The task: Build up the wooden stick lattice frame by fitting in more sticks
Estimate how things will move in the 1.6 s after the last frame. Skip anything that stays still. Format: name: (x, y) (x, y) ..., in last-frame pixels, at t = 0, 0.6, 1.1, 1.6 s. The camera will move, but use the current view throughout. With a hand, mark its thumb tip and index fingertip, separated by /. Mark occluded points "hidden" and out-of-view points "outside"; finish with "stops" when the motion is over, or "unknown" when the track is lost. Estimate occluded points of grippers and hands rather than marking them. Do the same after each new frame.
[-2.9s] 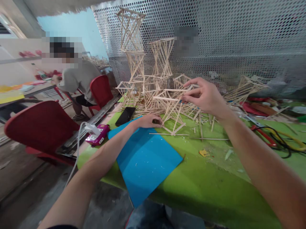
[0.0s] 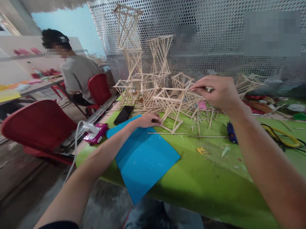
short wooden stick: (180, 90) (174, 89) (176, 86) (201, 86)
right hand: (194, 89)/(190, 90) (187, 94)/(182, 92) (189, 90)/(185, 89) (209, 95)/(205, 96)

